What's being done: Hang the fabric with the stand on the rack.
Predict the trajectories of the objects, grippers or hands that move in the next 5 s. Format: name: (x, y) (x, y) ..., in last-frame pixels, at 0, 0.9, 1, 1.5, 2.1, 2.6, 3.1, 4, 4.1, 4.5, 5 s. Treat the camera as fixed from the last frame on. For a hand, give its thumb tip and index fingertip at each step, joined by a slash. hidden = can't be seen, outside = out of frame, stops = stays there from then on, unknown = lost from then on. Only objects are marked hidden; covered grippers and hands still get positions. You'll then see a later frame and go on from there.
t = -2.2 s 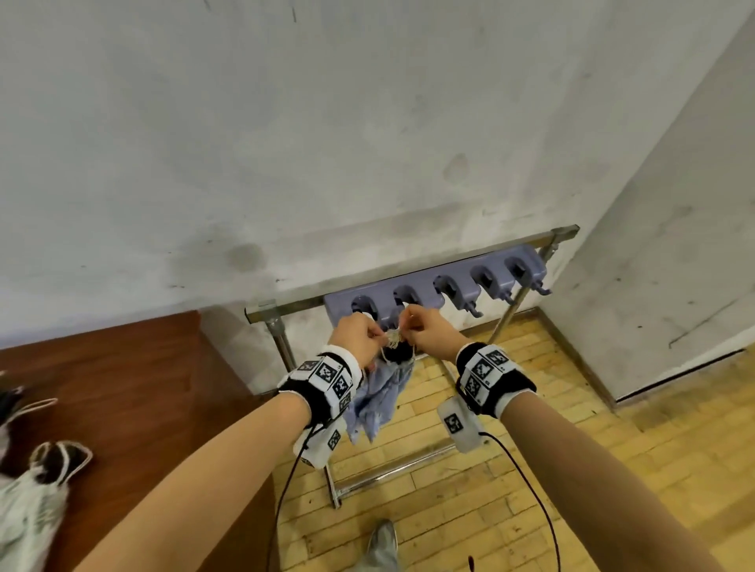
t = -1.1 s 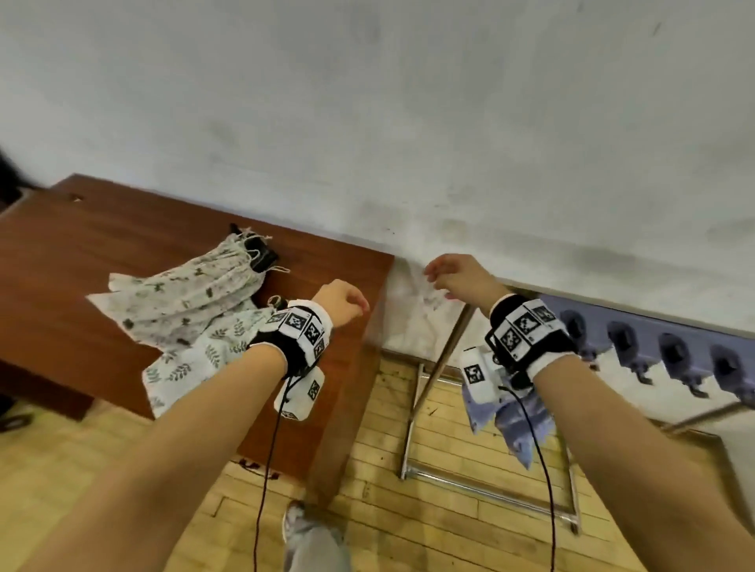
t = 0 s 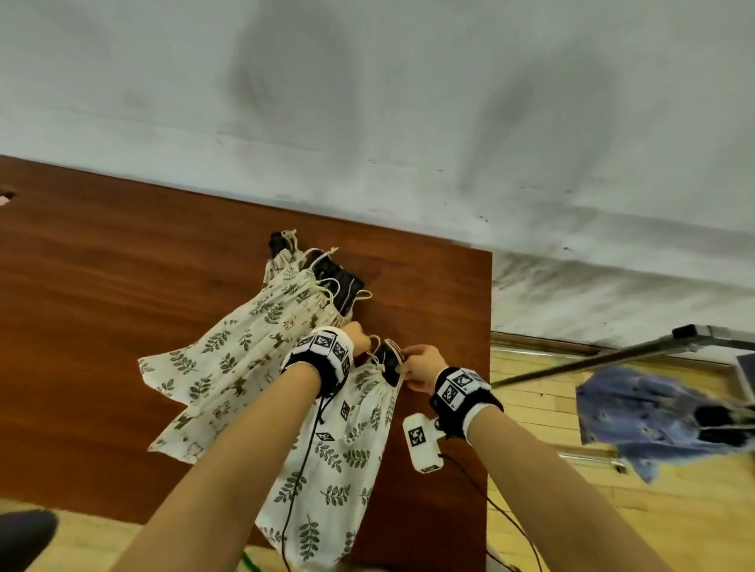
leaf-print drawstring fabric bag: (340, 454) (373, 426) (388, 413) (697, 347) outside outside outside (754, 464) stops
left hand: (366, 343)/(357, 338) (431, 310)/(445, 297) (462, 294)/(475, 277) outside outside outside outside outside outside (468, 373)/(472, 363) (323, 330)/(335, 325)
right hand: (397, 373)/(396, 356) (437, 306)/(432, 278) (458, 285)/(453, 258) outside outside outside outside outside outside (580, 333)/(562, 332) (413, 310)/(401, 303)

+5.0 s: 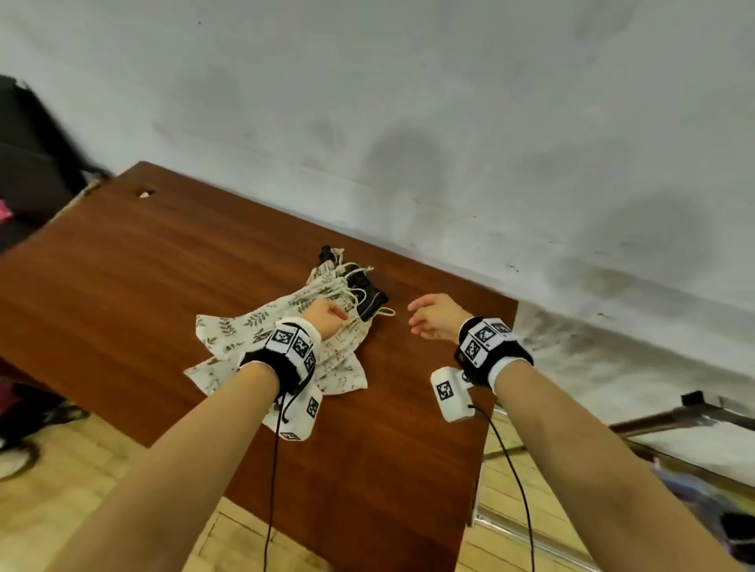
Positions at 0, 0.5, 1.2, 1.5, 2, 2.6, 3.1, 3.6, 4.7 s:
animal-print drawstring fabric bag: (277, 354) (327, 352) (292, 360) (287, 353) (287, 310) (383, 332) outside outside outside
left hand: (338, 322)/(349, 322) (352, 299)/(362, 300) (367, 265)/(375, 259) (365, 258)/(375, 253) (383, 212)/(402, 184) (482, 237)/(466, 259) outside outside outside
right hand: (418, 322)/(408, 313) (384, 309)/(381, 307) (387, 316)/(387, 308) (410, 305)/(407, 288) (393, 233)/(385, 206) (467, 243)/(454, 190) outside outside outside

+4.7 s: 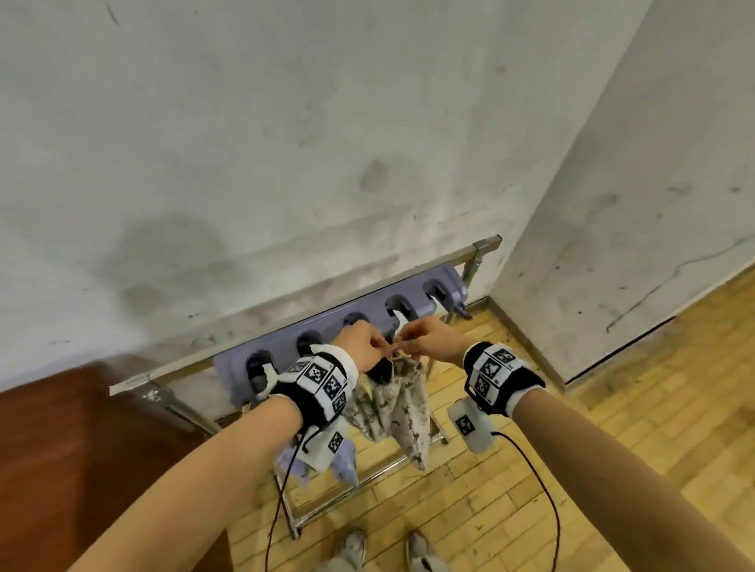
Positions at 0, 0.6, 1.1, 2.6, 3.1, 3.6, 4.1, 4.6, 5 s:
left hand: (383, 348)/(391, 358) (381, 356)/(380, 369) (215, 374)/(229, 372) outside outside outside outside outside outside
right hand: (401, 347)/(397, 350) (402, 348)/(396, 349) (256, 361)/(250, 364) outside outside outside outside outside outside

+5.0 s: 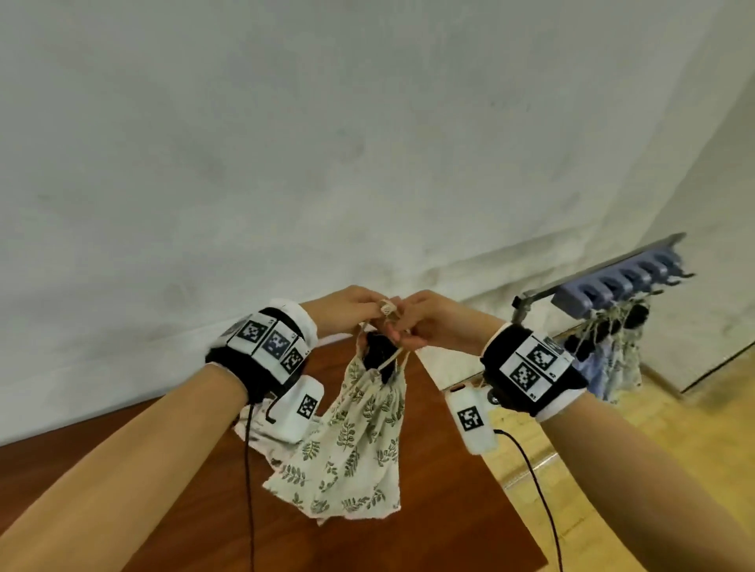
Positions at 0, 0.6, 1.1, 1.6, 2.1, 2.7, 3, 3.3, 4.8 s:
leaf-print drawstring fabric bag: (352, 446) (657, 408) outside (709, 355) (670, 330) (650, 341) stops
animal-print drawstring fabric bag: (269, 434) (269, 434) (269, 434) (269, 434) (269, 434) (269, 434) (269, 434) (269, 434) (306, 453)
left hand: (398, 309)/(403, 326) (666, 319)/(672, 321) outside (712, 309)/(709, 295) (669, 284)/(666, 272) (655, 287)/(652, 278) (646, 278)/(656, 272) (599, 285)/(620, 278) (244, 440)/(234, 453)
right hand: (388, 331)/(388, 340) (678, 319)/(713, 331) outside (737, 309)/(734, 315) (685, 278)/(687, 277) (665, 285)/(654, 286) (669, 265)/(661, 267) (627, 260)/(623, 258) (288, 444)/(296, 407)

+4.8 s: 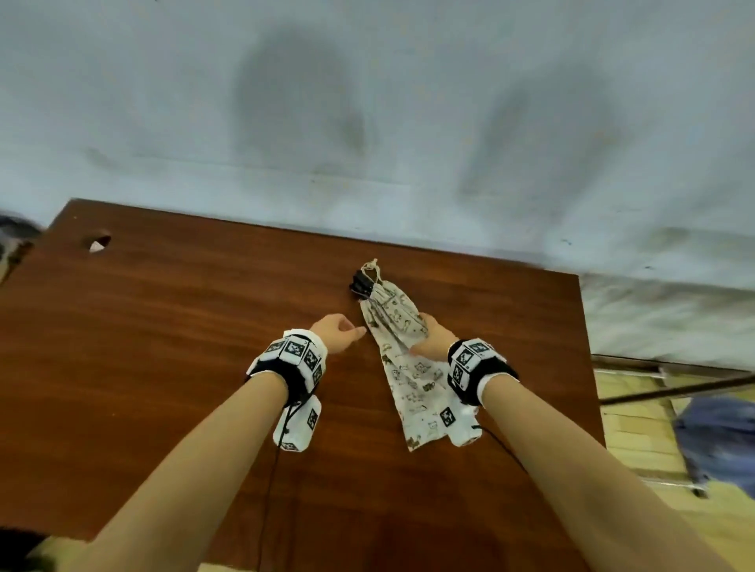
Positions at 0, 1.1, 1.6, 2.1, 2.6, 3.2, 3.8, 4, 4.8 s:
animal-print drawstring fabric bag: (410, 360) (596, 433) outside outside outside hidden hidden hidden hidden
left hand: (367, 326)/(353, 331) (596, 306)/(593, 316) outside outside outside outside outside outside unknown
right hand: (404, 350)/(422, 314) (566, 397)/(569, 389) (688, 551)/(690, 510) outside outside outside outside outside outside

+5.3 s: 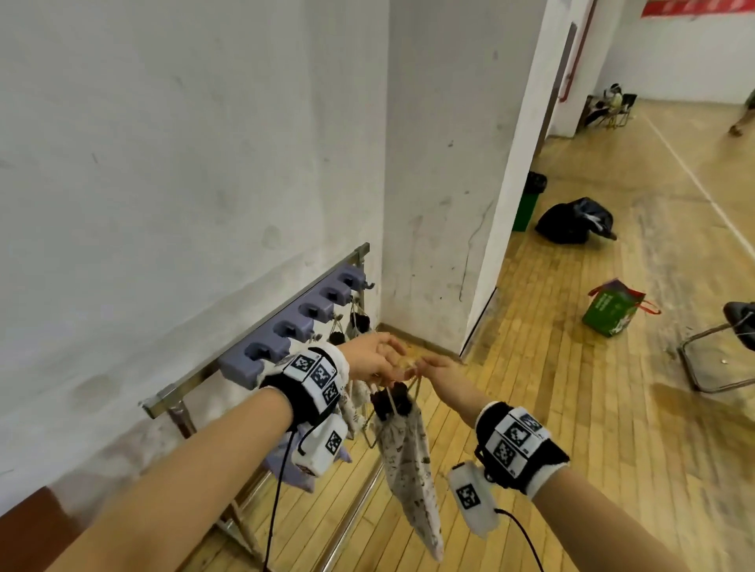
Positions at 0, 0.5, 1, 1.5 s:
animal-print drawstring fabric bag: (408, 462) (405, 322) (395, 304) (389, 299)
left hand: (395, 378)/(404, 355) (383, 293)/(378, 279) (365, 287)/(362, 281) (356, 290)/(362, 281)
right hand: (416, 360)/(406, 375) (397, 286)/(396, 291) (372, 281)/(376, 282) (367, 284)/(367, 287)

